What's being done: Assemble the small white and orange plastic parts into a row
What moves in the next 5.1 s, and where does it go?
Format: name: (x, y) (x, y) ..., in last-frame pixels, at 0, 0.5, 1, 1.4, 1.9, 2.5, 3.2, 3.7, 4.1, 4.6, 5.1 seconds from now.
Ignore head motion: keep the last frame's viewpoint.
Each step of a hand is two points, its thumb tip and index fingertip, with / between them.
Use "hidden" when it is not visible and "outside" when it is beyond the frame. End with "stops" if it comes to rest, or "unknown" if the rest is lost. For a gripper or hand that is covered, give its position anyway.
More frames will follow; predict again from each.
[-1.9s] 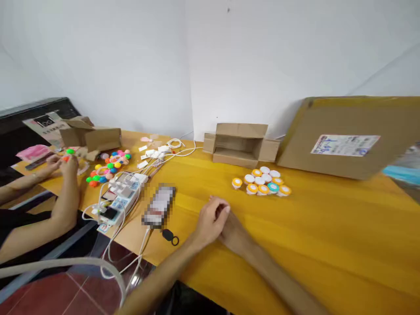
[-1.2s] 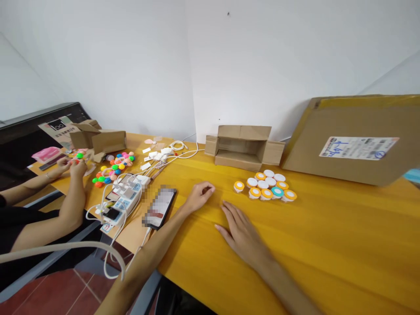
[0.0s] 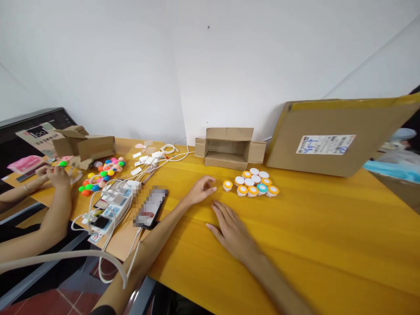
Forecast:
white round plastic part with orange rim: (228, 186) (224, 186) (220, 207) (228, 211) (228, 209) (228, 210) (230, 214) (230, 216) (226, 216) (225, 212) (224, 213)
left hand: (217, 189)/(216, 184) (228, 192)/(228, 185) (223, 211)/(225, 200) (224, 217)/(232, 208) (224, 214)/(231, 204) (224, 214)/(229, 207) (230, 216)/(226, 208) (229, 211)/(225, 208) (230, 212)/(226, 207) (227, 218)/(228, 208) (224, 220)/(226, 205)
right hand: (209, 223)/(207, 205) (218, 218)/(214, 213) (222, 210)/(225, 205) (223, 210)/(224, 207) (223, 209)/(222, 205) (220, 208)/(225, 208) (224, 212)/(228, 209) (219, 215)/(227, 210) (219, 213)/(224, 211) (222, 214)/(224, 213) (224, 218)/(226, 206)

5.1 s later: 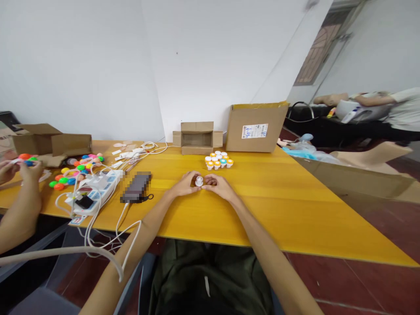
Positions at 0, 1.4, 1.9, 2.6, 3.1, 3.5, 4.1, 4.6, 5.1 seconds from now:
white round plastic part with orange rim: (199, 181) (201, 179) (202, 179) (201, 179) (201, 179) (193, 170) (188, 164) (186, 165) (193, 173)
small clear plastic cap: hidden hidden hidden hidden hidden (215, 174) hidden hidden (191, 165)
left hand: (200, 190)/(201, 178) (204, 179)/(201, 176) (203, 177)/(202, 176) (203, 175)/(202, 178) (202, 174)/(201, 178) (193, 166)/(193, 169) (189, 165)/(185, 162) (189, 167)/(185, 163) (196, 178)/(194, 173)
right hand: (200, 188)/(201, 180) (198, 184)/(199, 180) (199, 183)/(201, 178) (198, 183)/(201, 180) (200, 182)/(200, 180) (207, 175)/(207, 173) (193, 180)/(193, 177) (189, 170)/(189, 165) (190, 173)/(191, 173)

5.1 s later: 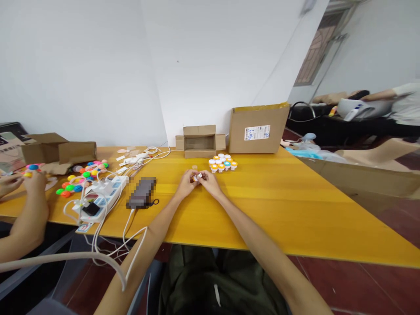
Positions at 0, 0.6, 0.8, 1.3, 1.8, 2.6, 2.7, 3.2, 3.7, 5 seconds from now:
bunch of white, orange and teal plastic parts: (222, 163) (222, 163) (225, 162) (226, 162) (234, 163) (236, 166) stops
right hand: (194, 177)/(195, 176) (204, 166)/(203, 164) (200, 167)/(203, 161) (202, 163)/(210, 160) (213, 166)/(217, 163) (216, 170)/(218, 167) (218, 171)/(219, 168) (215, 173)/(218, 168) (215, 170)/(218, 165) (197, 181)/(200, 178)

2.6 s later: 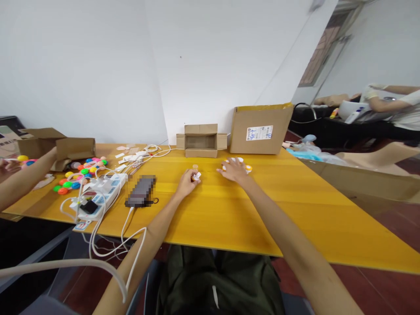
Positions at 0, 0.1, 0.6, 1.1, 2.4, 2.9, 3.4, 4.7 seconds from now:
white round plastic part with orange rim: (197, 177) (197, 176) (199, 177) (199, 178) (201, 179) (200, 180) (197, 181) (187, 177)
small white plastic insert: hidden hidden hidden hidden hidden (204, 177) (209, 173) (197, 168)
left hand: (199, 181)/(198, 175) (199, 182)/(198, 175) (200, 183)/(200, 176) (201, 184)/(200, 177) (204, 185)/(203, 178) (203, 185)/(202, 178) (200, 186)/(200, 179) (188, 181)/(191, 175)
right hand: (217, 169)/(219, 167) (218, 171)/(219, 168) (216, 172)/(219, 167) (215, 170)/(219, 165) (197, 180)/(201, 178) (200, 179)/(202, 177) (203, 174)/(204, 171) (190, 169)/(194, 172)

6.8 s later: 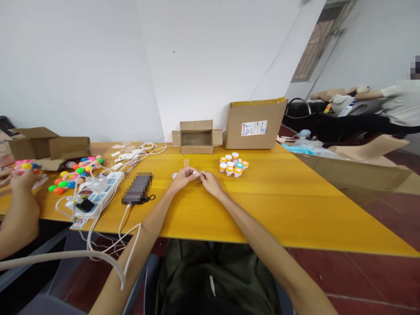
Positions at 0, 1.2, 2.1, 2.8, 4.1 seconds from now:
left hand: (200, 175)/(197, 174) (198, 176)/(198, 173) (197, 178)/(196, 174) (199, 177)/(197, 175) (191, 173)/(193, 170)
right hand: (195, 175)/(195, 181) (196, 173)/(197, 182) (195, 173)/(198, 182) (196, 172)/(198, 182) (199, 167)/(200, 178)

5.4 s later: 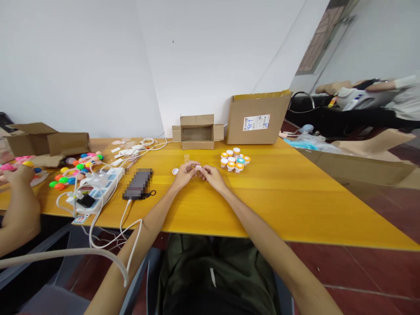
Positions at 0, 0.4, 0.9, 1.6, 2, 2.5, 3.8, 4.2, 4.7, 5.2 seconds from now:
left hand: (201, 168)/(200, 166) (201, 168)/(200, 166) (200, 168)/(200, 166) (201, 167)/(201, 166) (200, 168)/(201, 166) (200, 168)/(200, 165) (200, 169)/(202, 167) (196, 169)/(202, 168) (190, 171)/(196, 169) (188, 171)/(194, 166)

